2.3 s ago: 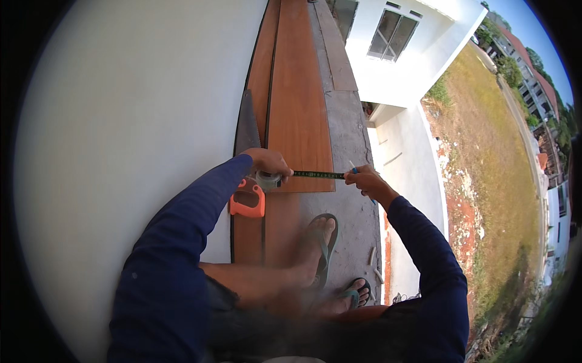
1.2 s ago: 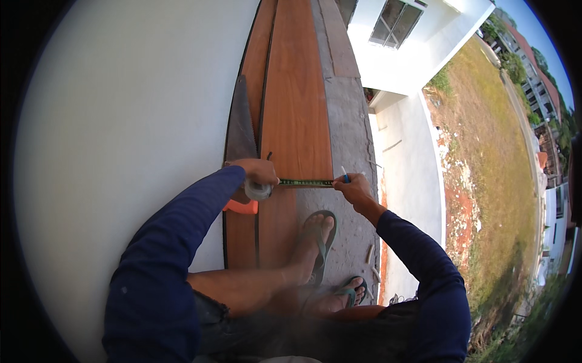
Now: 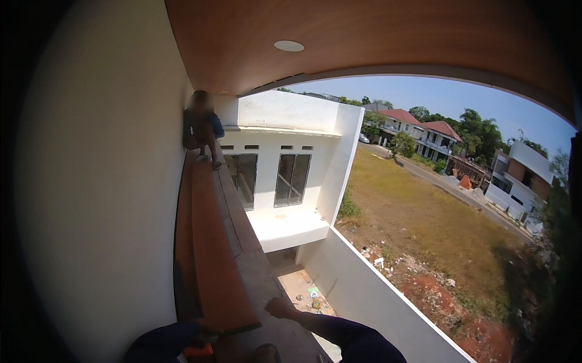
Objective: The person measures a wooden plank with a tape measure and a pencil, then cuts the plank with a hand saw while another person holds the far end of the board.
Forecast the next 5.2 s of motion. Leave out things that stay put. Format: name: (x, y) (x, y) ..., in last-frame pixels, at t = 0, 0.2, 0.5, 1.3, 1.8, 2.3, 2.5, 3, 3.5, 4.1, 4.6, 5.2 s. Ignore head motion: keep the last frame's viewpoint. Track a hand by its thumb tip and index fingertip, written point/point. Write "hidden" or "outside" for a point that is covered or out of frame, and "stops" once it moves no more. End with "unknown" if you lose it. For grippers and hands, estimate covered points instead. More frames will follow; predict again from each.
tape measure: hidden hidden hidden (207, 336) (206, 336) (206, 336) (206, 336) (207, 337) (208, 337) (219, 355) (230, 349) (244, 332)
blue pencil with white end: (269, 294) (269, 290) (257, 296) (251, 315) (254, 316) (253, 317) (253, 317) (253, 317) (259, 304) (255, 318) (272, 289) (256, 319)
right hand: (264, 310)/(269, 309) (259, 291)/(264, 299) (255, 278)/(258, 287) (238, 326)/(243, 324) (243, 327)/(247, 325) (242, 327)/(247, 326) (242, 327)/(247, 326) (242, 327)/(247, 326) (245, 314)/(249, 312) (242, 328)/(246, 325) (258, 295)/(260, 294) (251, 325)/(255, 330)

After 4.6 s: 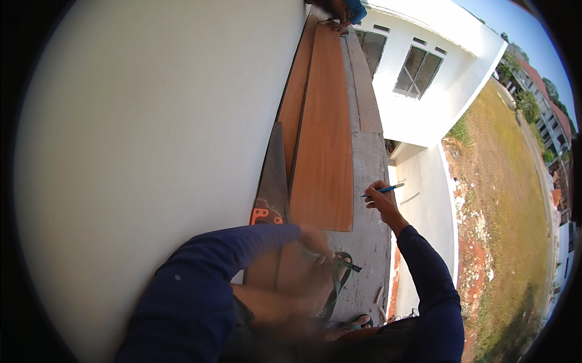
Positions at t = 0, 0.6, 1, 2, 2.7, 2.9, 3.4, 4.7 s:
tape measure: (314, 255) (334, 234) (360, 242) (350, 248) stops
blue pencil with white end: (385, 190) (355, 219) (371, 225) (359, 222) (384, 202) (395, 218) (376, 232) (393, 236)
hand saw with orange handle: (272, 187) (272, 187) (272, 187) (266, 175) (378, 166) (388, 188) (366, 204) (370, 203)
long brown wooden plank: (290, 132) (290, 132) (290, 132) (290, 132) (290, 132) (290, 132) (254, 217) (261, 225)
left hand: (332, 260)/(320, 264) (332, 202)/(336, 221) (329, 192)/(323, 195) (263, 200)/(245, 187) (359, 194)/(334, 171) (306, 222)/(270, 199) (262, 268)/(232, 251) (275, 267)/(239, 260)
right hand: (367, 190)/(369, 189) (346, 226)/(345, 230) (365, 226)/(355, 235) (361, 226)/(364, 227) (368, 202)/(359, 202) (383, 219)/(381, 216) (369, 234)/(369, 231) (388, 238)/(391, 235)

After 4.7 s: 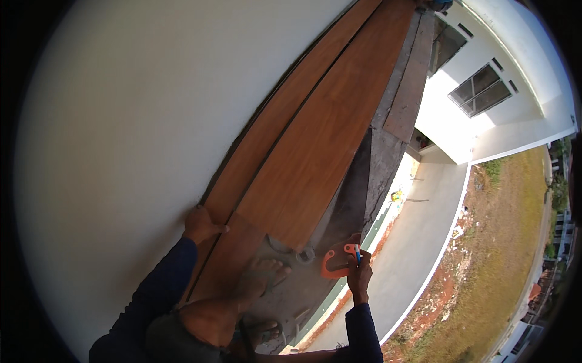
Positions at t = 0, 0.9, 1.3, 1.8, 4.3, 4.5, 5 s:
blue pencil with white end: (358, 256) (218, 236) (238, 241) (270, 240) (298, 236) (263, 240) (278, 249)
long brown wooden plank: (227, 191) (200, 187) (210, 197) (245, 206) (260, 245) (253, 235) (273, 226)
left hand: (229, 234)/(202, 212) (210, 222)/(188, 199) (222, 209)/(208, 202) (248, 217)/(243, 218) unknown
right hand: (352, 256)/(358, 253) (205, 240)/(210, 234) (219, 246)/(230, 251) (258, 243)/(263, 246) (285, 231)/(291, 236) (248, 241)/(258, 244) (270, 251)/(273, 248)

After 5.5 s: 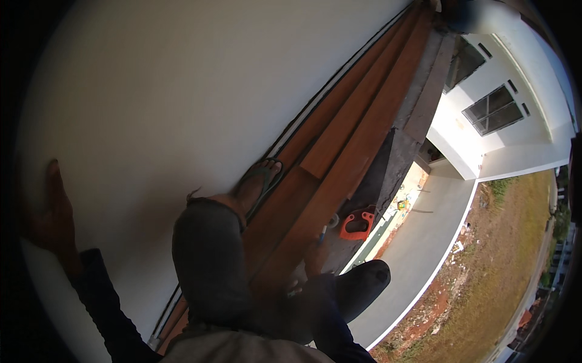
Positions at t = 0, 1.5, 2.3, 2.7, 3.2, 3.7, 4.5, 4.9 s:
blue pencil with white end: (322, 236) (321, 251) (317, 248) (317, 247) (318, 247) (335, 244) (376, 110) (373, 113)
long brown wooden plank: (325, 200) (331, 206) (330, 200) (332, 200) (332, 199) (332, 197) (337, 193) (336, 191)
shorter brown wooden plank: (356, 104) (339, 115) (338, 114) (339, 114) (339, 114) (341, 114) (344, 109) (344, 107)
left hand: (46, 162)/(29, 158) (310, 171)/(311, 174) (318, 191)/(317, 186) stops
right hand: (315, 236)/(316, 237) (315, 246)/(313, 248) (312, 243)/(312, 245) (312, 243)/(311, 246) (313, 244)/(312, 246) (331, 236)/(326, 240) (372, 107)/(373, 111) (370, 110)/(371, 116)

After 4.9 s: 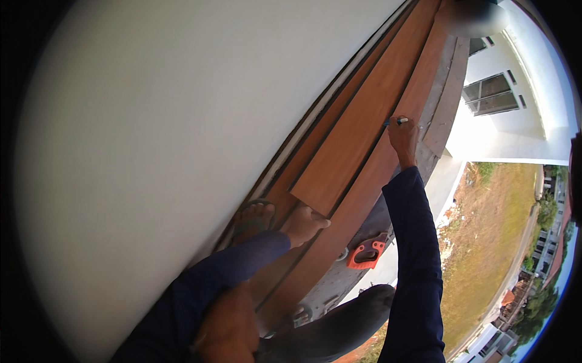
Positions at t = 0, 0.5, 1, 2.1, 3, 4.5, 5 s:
blue pencil with white end: (395, 122) (340, 217) (345, 213) (383, 135) (360, 163) (364, 169) (364, 178)
long brown wooden plank: (346, 218) (358, 198) (364, 194) (346, 215) (345, 216) (372, 158) (388, 135)
shorter brown wooden plank: (365, 118) (361, 117) (360, 120) (356, 121) (354, 121) (385, 74) (385, 74)
left hand: (327, 223)/(324, 213) (325, 223)/(322, 212) (327, 221)/(325, 213) (327, 222)/(325, 210) (327, 222)/(324, 212) (347, 172)/(353, 149) (367, 152)/(386, 135)
right hand: (391, 118)/(391, 125) (340, 207)/(342, 212) (341, 208)/(342, 211) (379, 134)/(379, 138) (359, 157)/(362, 162) (370, 173)/(366, 166) (367, 183)/(366, 170)

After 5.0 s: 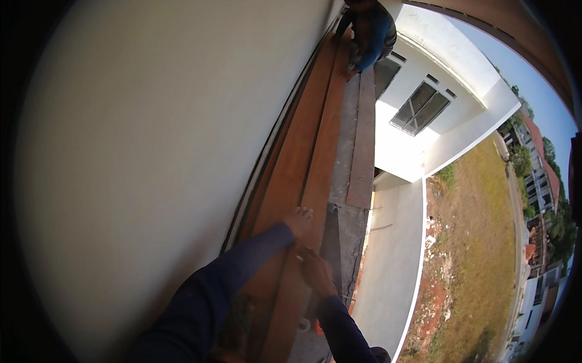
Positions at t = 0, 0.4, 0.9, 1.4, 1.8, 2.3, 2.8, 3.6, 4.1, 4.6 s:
blue pencil with white end: (301, 259) (306, 266) (340, 199) (336, 134) (327, 127) (316, 139) (310, 172) (321, 126) (298, 206) (300, 202)
long brown wooden plank: (314, 213) (316, 215) (315, 208) (318, 205) (319, 201) (317, 204) (319, 208) (317, 204) (316, 201) (317, 192)
left hand: (300, 235)/(312, 214) (310, 232)/(314, 219) (298, 246)/(313, 217) (308, 236)/(313, 222) (312, 238)/(314, 224) (312, 238)/(314, 225) (312, 236)/(314, 221) (310, 238)/(313, 223) (311, 239)/(312, 226) (315, 235)/(315, 223)
right hand: (305, 262)/(301, 251) (308, 265)/(305, 261) (333, 191)/(339, 197) (334, 131)/(334, 133) (325, 125)/(325, 125) (317, 137)/(319, 140) (310, 168)/(312, 174) (318, 123)/(321, 128) (299, 198)/(302, 204) (300, 192)/(302, 197)

